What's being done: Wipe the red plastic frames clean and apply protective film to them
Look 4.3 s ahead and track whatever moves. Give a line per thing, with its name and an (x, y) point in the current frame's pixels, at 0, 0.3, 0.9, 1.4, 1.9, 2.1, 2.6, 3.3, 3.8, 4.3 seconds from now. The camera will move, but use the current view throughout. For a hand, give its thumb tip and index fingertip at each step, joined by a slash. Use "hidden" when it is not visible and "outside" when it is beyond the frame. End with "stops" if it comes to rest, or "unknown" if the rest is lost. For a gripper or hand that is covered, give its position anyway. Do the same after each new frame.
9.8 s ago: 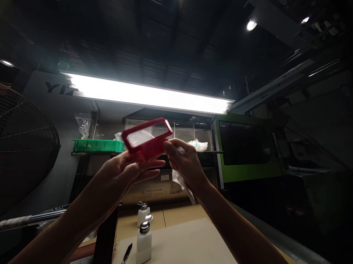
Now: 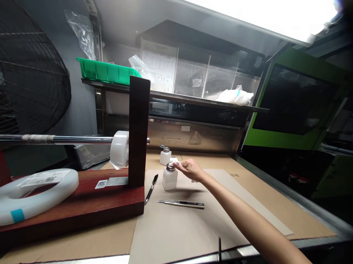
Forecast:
white wiping cloth: (175, 164) (176, 165) (303, 123) hidden hidden hidden hidden hidden hidden hidden
right hand: (174, 163)/(185, 173) (172, 163)/(184, 174) (315, 119)/(262, 142) unknown

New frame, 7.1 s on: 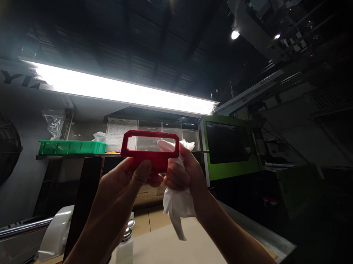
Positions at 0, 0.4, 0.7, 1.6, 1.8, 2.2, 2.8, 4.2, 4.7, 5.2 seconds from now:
red plastic frame: (150, 147) (149, 146) (149, 147) (143, 146) (143, 147) (144, 147) (143, 148) outside outside outside
white wiping cloth: (178, 194) (178, 195) (177, 193) (179, 180) (189, 151) (188, 144) (177, 160) (185, 220) outside outside
small roll of protective film: (57, 231) (57, 231) (57, 231) (57, 231) (57, 231) (57, 231) (57, 231) (57, 231) (57, 231) (22, 242)
left hand: (154, 161)/(154, 162) (152, 158)/(153, 160) (152, 160)/(154, 160) (148, 161)/(148, 163) (145, 161)/(146, 162) (149, 162)/(149, 163) (146, 162)/(148, 163) outside unknown
right hand: (177, 146)/(169, 156) (177, 142)/(173, 163) (175, 143)/(157, 150) (186, 142)/(165, 153) (189, 154)/(171, 144) (184, 153)/(177, 150) (178, 165)/(172, 161) (173, 199)/(186, 218) (86, 262)/outside (45, 263)/outside

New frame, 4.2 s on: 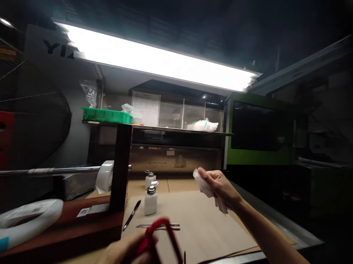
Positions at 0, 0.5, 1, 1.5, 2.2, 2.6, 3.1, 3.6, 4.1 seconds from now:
red plastic frame: (161, 241) (126, 230) (101, 223) (83, 218) (94, 217) stops
white wiping cloth: (208, 189) (145, 224) (115, 219) (108, 244) (118, 246) (119, 253) (120, 255) (121, 255) (122, 242)
right hand: (198, 169)/(209, 188) (124, 200)/(122, 205) (97, 194)/(106, 198) (91, 215)/(100, 219) (96, 234)/(101, 236) (96, 235)/(101, 237) (96, 235)/(100, 238) (97, 235)/(101, 239) (100, 233)/(106, 235)

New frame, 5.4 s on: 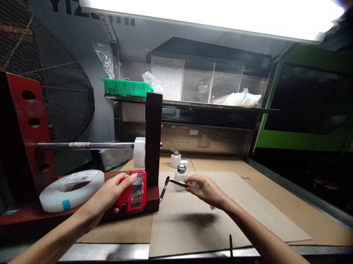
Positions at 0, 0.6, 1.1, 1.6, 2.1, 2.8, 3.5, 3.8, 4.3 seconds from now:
red plastic frame: (133, 191) (131, 194) (131, 195) (128, 205) (143, 215) (132, 197) (123, 181) (124, 184) (134, 186)
white wiping cloth: (210, 202) (189, 174) (189, 172) (215, 217) (192, 212) (160, 203) (160, 200) (158, 205) (164, 235)
metal utility knife: (181, 184) (146, 170) (145, 171) (180, 200) (186, 202) (203, 207) stops
left hand: (139, 173)/(134, 186) (137, 174)/(133, 187) (136, 175)/(137, 181) (141, 182)/(136, 193) (160, 201)/(146, 207) (125, 178)/(122, 177) (119, 170)/(118, 167) (120, 174)/(119, 171) (132, 172)/(128, 175)
right hand: (187, 188)/(183, 185) (161, 168)/(157, 171) (159, 170)/(155, 172) (187, 205)/(184, 202) (162, 191)/(162, 199) (138, 209)/(141, 211) (138, 169)/(143, 176) (139, 174)/(146, 179) (137, 206)/(145, 210)

